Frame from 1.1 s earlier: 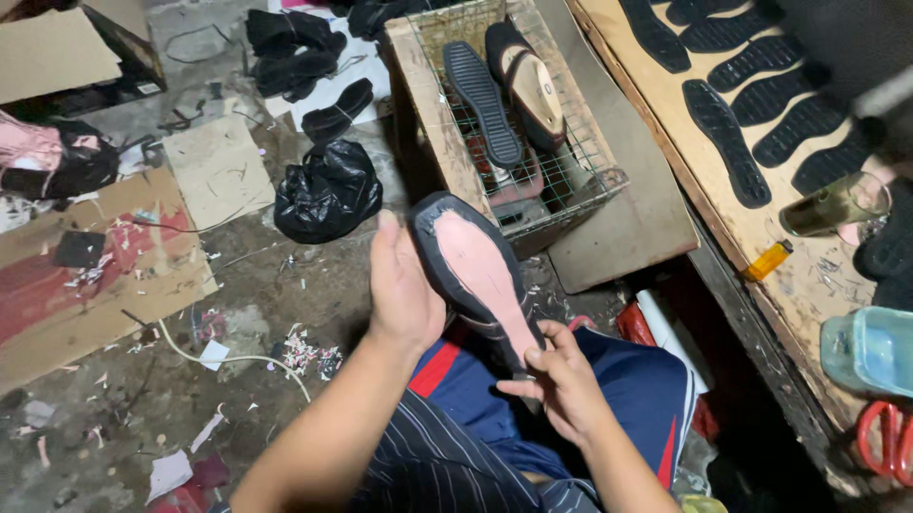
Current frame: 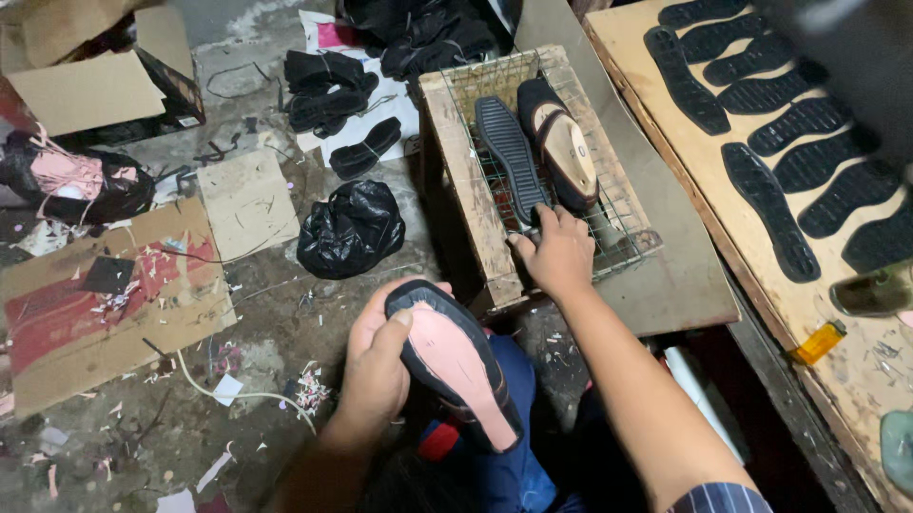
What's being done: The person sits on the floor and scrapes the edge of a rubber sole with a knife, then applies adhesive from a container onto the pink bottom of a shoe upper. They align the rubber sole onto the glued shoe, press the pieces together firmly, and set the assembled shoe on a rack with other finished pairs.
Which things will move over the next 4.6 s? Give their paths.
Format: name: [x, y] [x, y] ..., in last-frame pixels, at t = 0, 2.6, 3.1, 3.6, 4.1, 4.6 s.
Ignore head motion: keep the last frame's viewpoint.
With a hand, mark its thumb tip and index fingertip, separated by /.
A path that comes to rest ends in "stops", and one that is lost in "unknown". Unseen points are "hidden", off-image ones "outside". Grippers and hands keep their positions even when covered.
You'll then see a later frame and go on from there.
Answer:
black shoe with pink bottom: [454, 363] hidden [506, 373] [493, 373] [453, 360] [452, 356]
black ribbed rubber sole: [511, 161] [634, 509] stops
right hand: [516, 239]/[542, 207] outside outside outside outside outside

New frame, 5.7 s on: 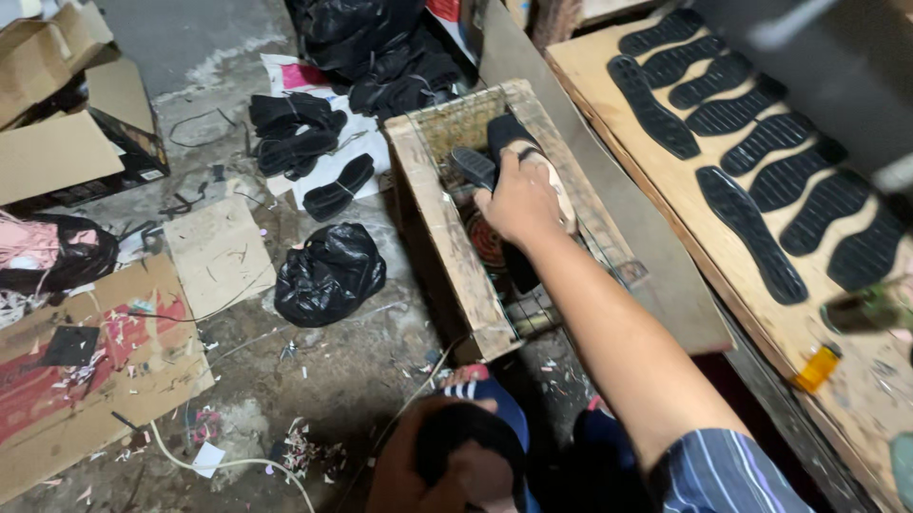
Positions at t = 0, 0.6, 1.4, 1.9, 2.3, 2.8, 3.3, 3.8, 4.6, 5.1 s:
black shoe with pink bottom: [471, 459] [459, 444] [457, 456] [473, 449] outside outside [737, 489] [710, 475] [697, 464] [693, 468]
black ribbed rubber sole: outside outside outside outside outside [597, 490] [399, 457] [397, 365] hidden hidden
left hand: [471, 456]/[466, 405] [441, 444]/[441, 390] [435, 448]/[432, 392] [442, 417]/[453, 367] [597, 475]/[585, 422] [576, 471]/[585, 459] [372, 395]/[401, 406] [407, 331]/[410, 356] [483, 261]/[474, 251] [475, 262]/[468, 255]
right hand: [479, 196]/[511, 156] [492, 263]/[528, 236] [487, 259]/[523, 246] [583, 479]/[528, 477] outside outside outside/[707, 504] outside/[691, 496] outside/[695, 484] outside/[682, 489]

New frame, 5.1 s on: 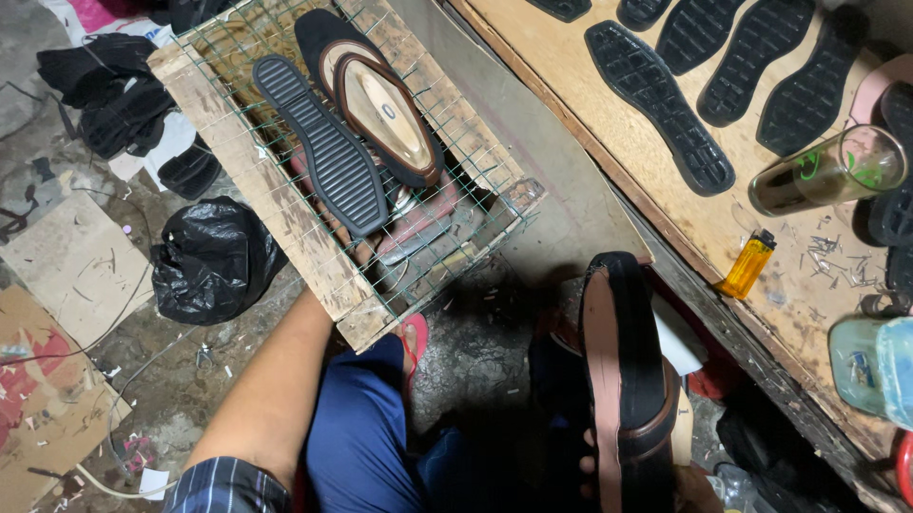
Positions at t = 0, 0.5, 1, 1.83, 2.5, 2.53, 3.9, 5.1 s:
black shoe with pink bottom: [628, 388] [625, 385] [625, 384] [621, 384] [615, 383] [614, 384] [603, 381] [587, 380]
black ribbed rubber sole: hidden hidden hidden hidden [236, 235] [242, 234] hidden [256, 238]
left hand: [349, 213]/[345, 204] [346, 209]/[344, 203] [345, 207]/[345, 203] [339, 201]/[346, 201] [277, 222]/[289, 203] [279, 221]/[290, 202] [309, 204]/[327, 188] [272, 235]/[292, 215]
right hand: [670, 453]/[621, 408] [667, 419]/[609, 410] [661, 413]/[610, 416] [675, 416]/[614, 418] [672, 461]/[621, 408] [671, 461]/[621, 408] [665, 457]/[614, 412] [622, 457]/[579, 410]

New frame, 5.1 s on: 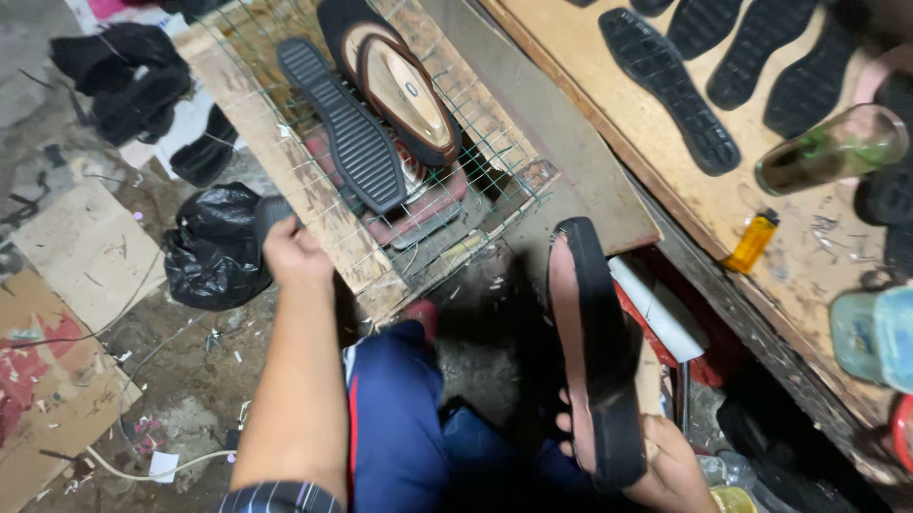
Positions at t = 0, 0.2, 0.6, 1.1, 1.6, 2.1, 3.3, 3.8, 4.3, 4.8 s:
black shoe with pink bottom: [596, 353] [601, 350] [757, 418] [638, 396] [344, 319] [229, 309] [330, 274] stops
black ribbed rubber sole: [274, 217] [237, 295] [518, 498] [477, 219] [422, 247] stops
left hand: [290, 214]/[309, 195] [217, 292]/[216, 275] [463, 490]/[499, 449] [454, 243]/[444, 190] [405, 432]/[349, 380] [236, 354]/[195, 331] [340, 251]/[330, 225] [336, 247]/[326, 223] stops
right hand: [630, 423]/[587, 383] [645, 427]/[587, 381] outside/[709, 427] [681, 492]/[613, 415] [395, 453]/[410, 374] [356, 462]/[362, 404] [384, 414]/[393, 402] [384, 413]/[392, 403] [383, 411]/[392, 399] [384, 410]/[386, 395]

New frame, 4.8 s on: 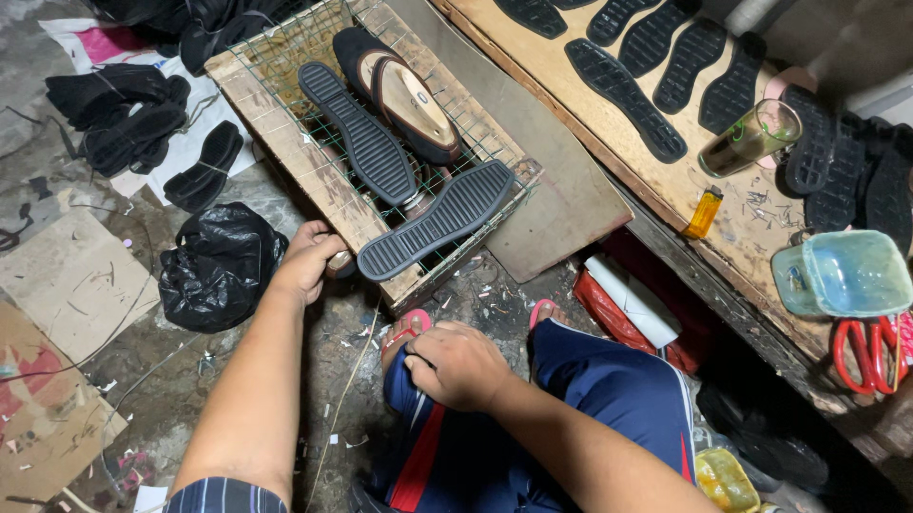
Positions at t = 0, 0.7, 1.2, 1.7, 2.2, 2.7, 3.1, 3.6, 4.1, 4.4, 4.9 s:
black shoe with pink bottom: [341, 261] [325, 269] [259, 372] [261, 356] [283, 253] [317, 228] [321, 237] [318, 234] [316, 234] [317, 234] [308, 239]
black ribbed rubber sole: [437, 219] [437, 219] [437, 219] [437, 219] [437, 219] [437, 219] [440, 218] [446, 210] [661, 344] [677, 398] [638, 395]
left hand: [350, 235]/[339, 219] [318, 271]/[308, 256] [253, 451]/[271, 389] [163, 385]/[184, 365] [220, 265]/[235, 263] [293, 204]/[311, 207] [301, 212]/[316, 214] [299, 214]/[313, 215] [292, 213]/[309, 212] [292, 213]/[311, 211] [266, 232]/[283, 230]
right hand: [412, 367]/[412, 356] [408, 371]/[413, 355] [347, 486]/[315, 374] [479, 346]/[481, 280] [561, 335]/[571, 310] [547, 333]/[554, 306] [484, 222]/[512, 202] [502, 186]/[517, 185] [710, 282]/[675, 270] [701, 359]/[683, 357] [672, 390]/[644, 360]

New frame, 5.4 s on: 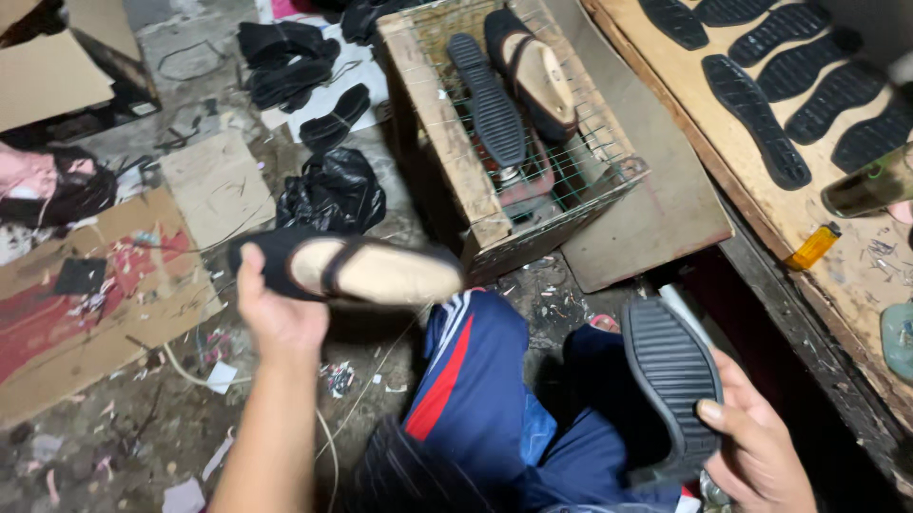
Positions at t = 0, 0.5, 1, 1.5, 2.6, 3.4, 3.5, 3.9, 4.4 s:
black shoe with pink bottom: [347, 269] [430, 361] [433, 345] [466, 364] [458, 353] [456, 370] [454, 373] [446, 373] [436, 362]
black ribbed rubber sole: [673, 392] [587, 449] [613, 432] [527, 418] [487, 423] [483, 434] [480, 437] [473, 438] [474, 356]
left hand: [250, 250]/[283, 233] [329, 267]/[391, 266] [392, 300]/[415, 228] [454, 326]/[475, 270] [477, 390]/[479, 304] [472, 398]/[471, 325] [469, 402]/[468, 327] [455, 395]/[453, 327] [406, 252]/[402, 238]
right hand: [703, 408]/[684, 348] [620, 447]/[581, 383] [643, 445]/[624, 381] [542, 422]/[533, 378] [514, 418]/[509, 376] [510, 429]/[506, 392] [506, 434]/[501, 396] [500, 436]/[494, 398] [527, 406]/[509, 337]

